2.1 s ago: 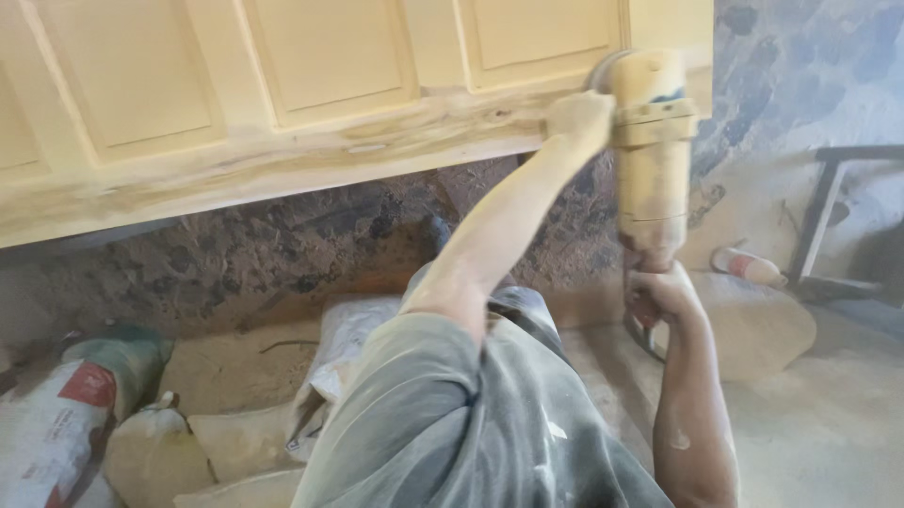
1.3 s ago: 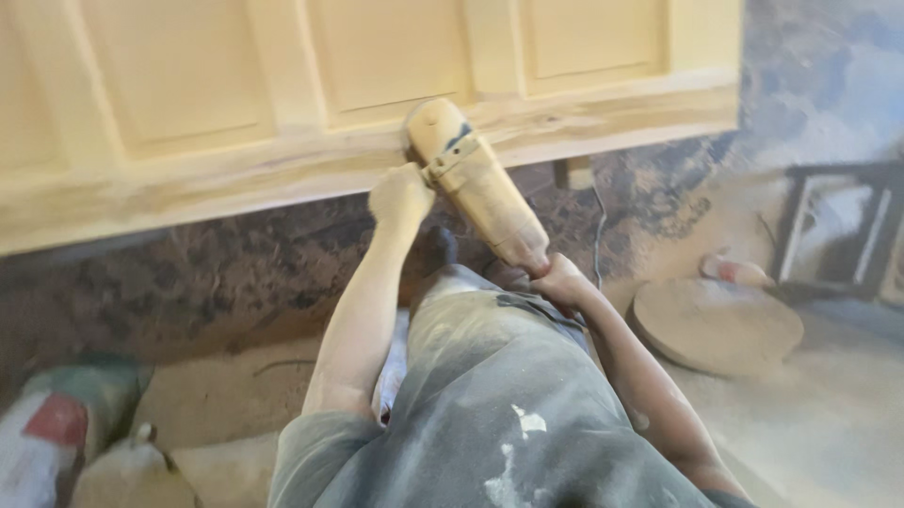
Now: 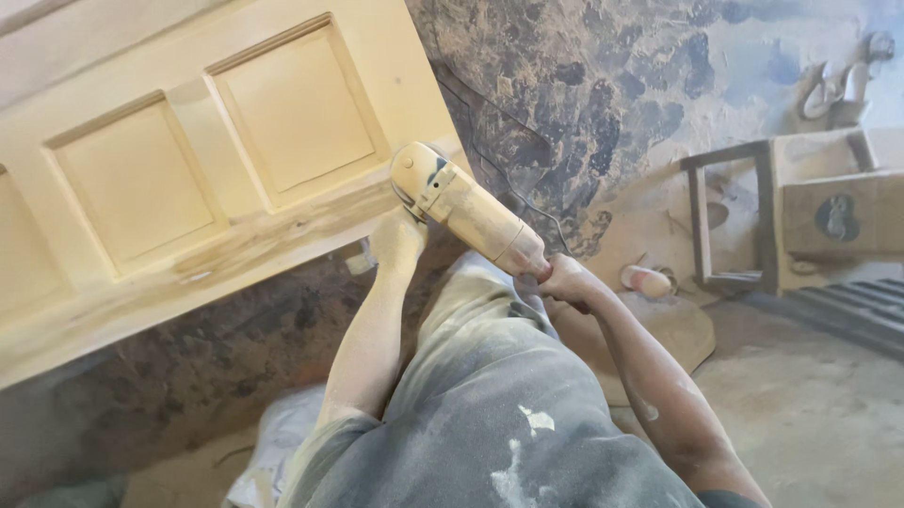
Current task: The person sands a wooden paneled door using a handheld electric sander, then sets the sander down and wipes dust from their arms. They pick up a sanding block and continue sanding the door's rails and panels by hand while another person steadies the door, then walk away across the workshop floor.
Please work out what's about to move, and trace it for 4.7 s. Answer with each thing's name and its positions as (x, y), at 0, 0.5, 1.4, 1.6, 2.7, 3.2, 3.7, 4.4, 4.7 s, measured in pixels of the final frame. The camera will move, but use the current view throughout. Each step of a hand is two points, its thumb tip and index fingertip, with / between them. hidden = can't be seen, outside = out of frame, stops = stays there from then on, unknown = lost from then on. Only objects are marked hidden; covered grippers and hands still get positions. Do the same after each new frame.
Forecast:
yellow electric disc sander: (470, 213) (462, 118) outside outside (434, 64) (434, 100) outside outside (460, 71)
left hand: (419, 216)/(415, 218) (414, 120)/(391, 117) outside outside (431, 117)/(430, 126) (433, 154)/(434, 163) outside (411, 31)/(417, 35) (464, 133)/(469, 138)
right hand: (538, 291)/(547, 288) (564, 177)/(570, 178) outside outside outside (525, 20)/(525, 19) outside outside outside

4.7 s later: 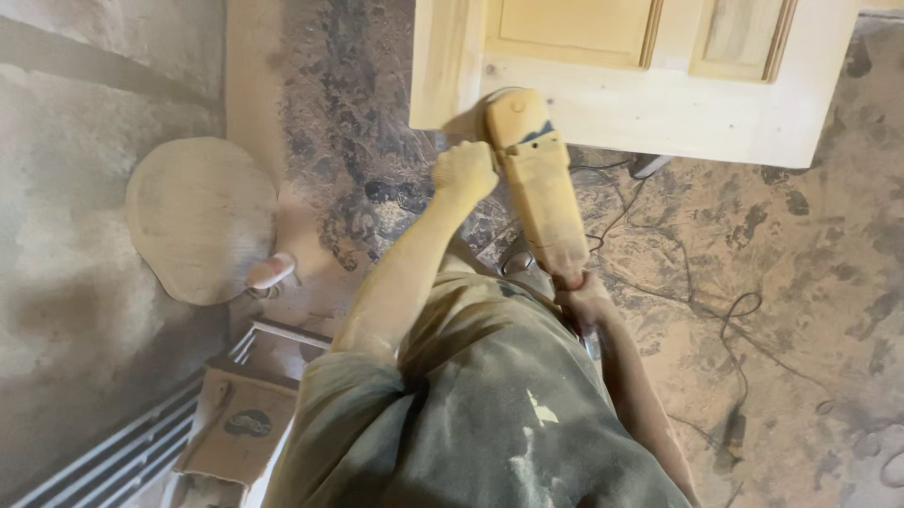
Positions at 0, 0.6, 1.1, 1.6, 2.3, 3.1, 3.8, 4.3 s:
yellow electric disc sander: (540, 193) (458, 185) (543, 227) (642, 327) (809, 437) outside outside outside
left hand: (485, 167)/(480, 170) (417, 164)/(408, 161) (526, 187)/(517, 176) (679, 301)/(677, 287) (901, 467)/outside outside outside outside
right hand: (557, 298)/(565, 282) (483, 298)/(498, 270) (522, 342)/(560, 310) (584, 419)/(626, 403) (724, 504)/(733, 499) outside outside outside

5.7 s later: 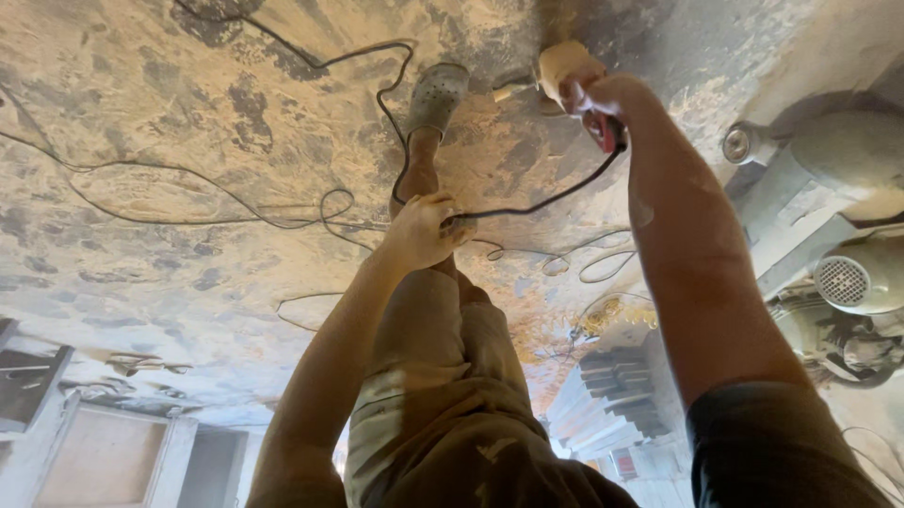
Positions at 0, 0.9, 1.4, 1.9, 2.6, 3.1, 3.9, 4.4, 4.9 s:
yellow electric disc sander: (579, 87) hidden hidden outside stops
left hand: (469, 232)/(459, 220) (466, 138)/(463, 135) (473, 74)/(474, 71) (386, 24)/outside (539, 263)/(530, 241) (616, 420)/(611, 395) (631, 378)/(629, 352) (493, 412)/(481, 391) (399, 430)/(395, 416)

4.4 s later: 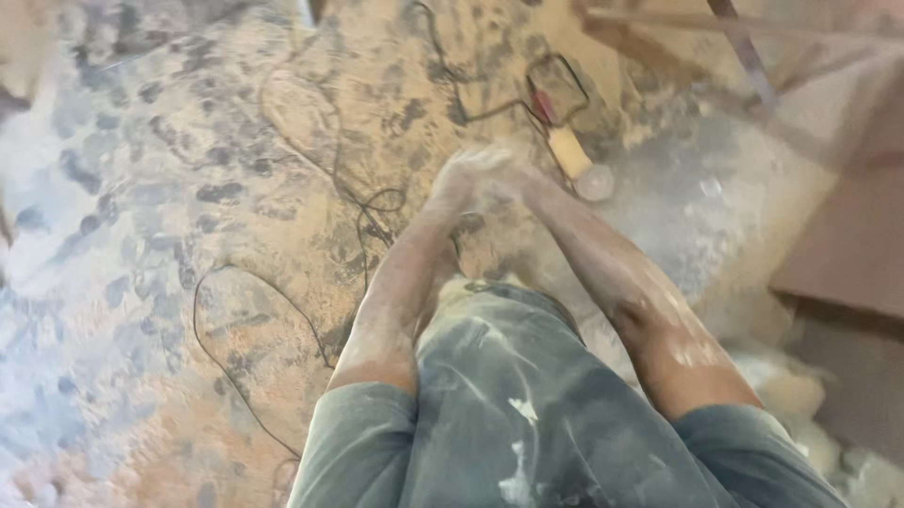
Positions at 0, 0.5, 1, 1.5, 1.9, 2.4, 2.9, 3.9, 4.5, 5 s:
left hand: (502, 177)/(496, 176) (377, 217)/(374, 219) (298, 174)/(297, 177) (245, 158)/(229, 123) (167, 279)/(179, 294) (242, 282)/(261, 291) (31, 217)/(52, 224) outside outside outside
right hand: (468, 184)/(465, 168) (308, 406)/(279, 395) (206, 267)/(219, 264) (152, 171)/(175, 186) (257, 123)/(273, 121) (195, 105)/(205, 103) (74, 49)/(96, 53) outside outside outside

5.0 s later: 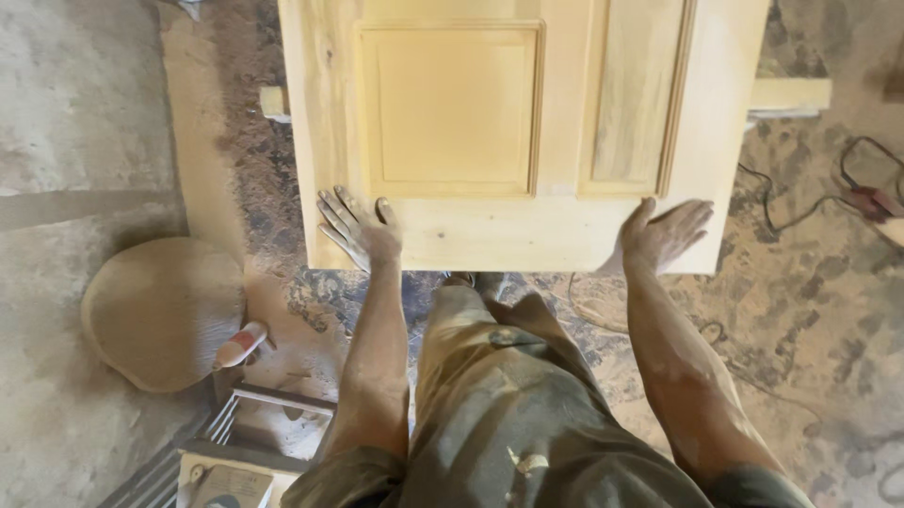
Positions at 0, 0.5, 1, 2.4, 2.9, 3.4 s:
left hand: (382, 199)/(335, 188) (379, 196)/(333, 182) (363, 203)/(328, 187) (364, 197)/(328, 180) stops
right hand: (650, 197)/(706, 201) (654, 194)/(702, 194) (655, 211)/(693, 205) (651, 207)/(689, 198) stops

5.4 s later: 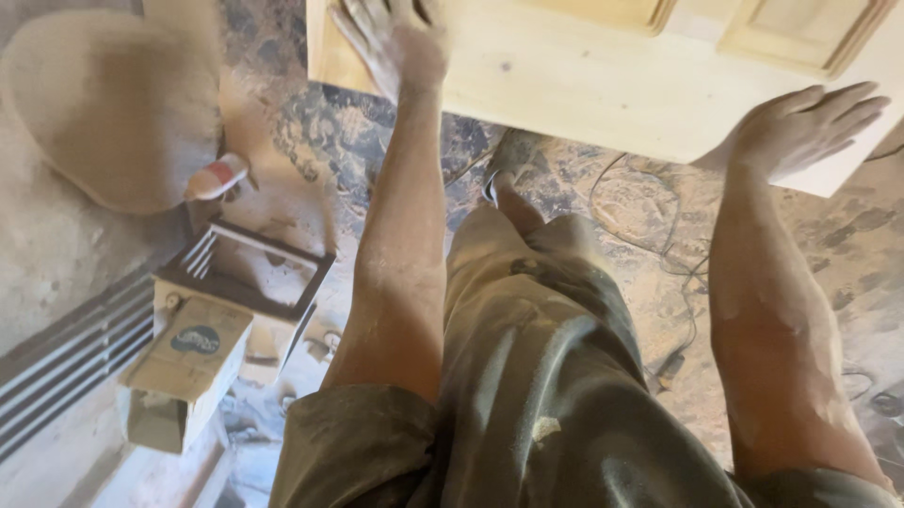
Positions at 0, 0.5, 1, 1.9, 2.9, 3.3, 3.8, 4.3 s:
left hand: outside outside outside (480, 86)/(482, 6) (249, 148)/(242, 133) (246, 163)/(254, 144) (262, 71)/(272, 75) outside
right hand: (830, 92)/(876, 86) (785, 109)/(837, 112) (779, 97)/(832, 103) (581, 220)/(584, 226) (372, 307)/(354, 312) (364, 336)/(363, 323) (293, 336)/(270, 333) (388, 300)/(384, 292)

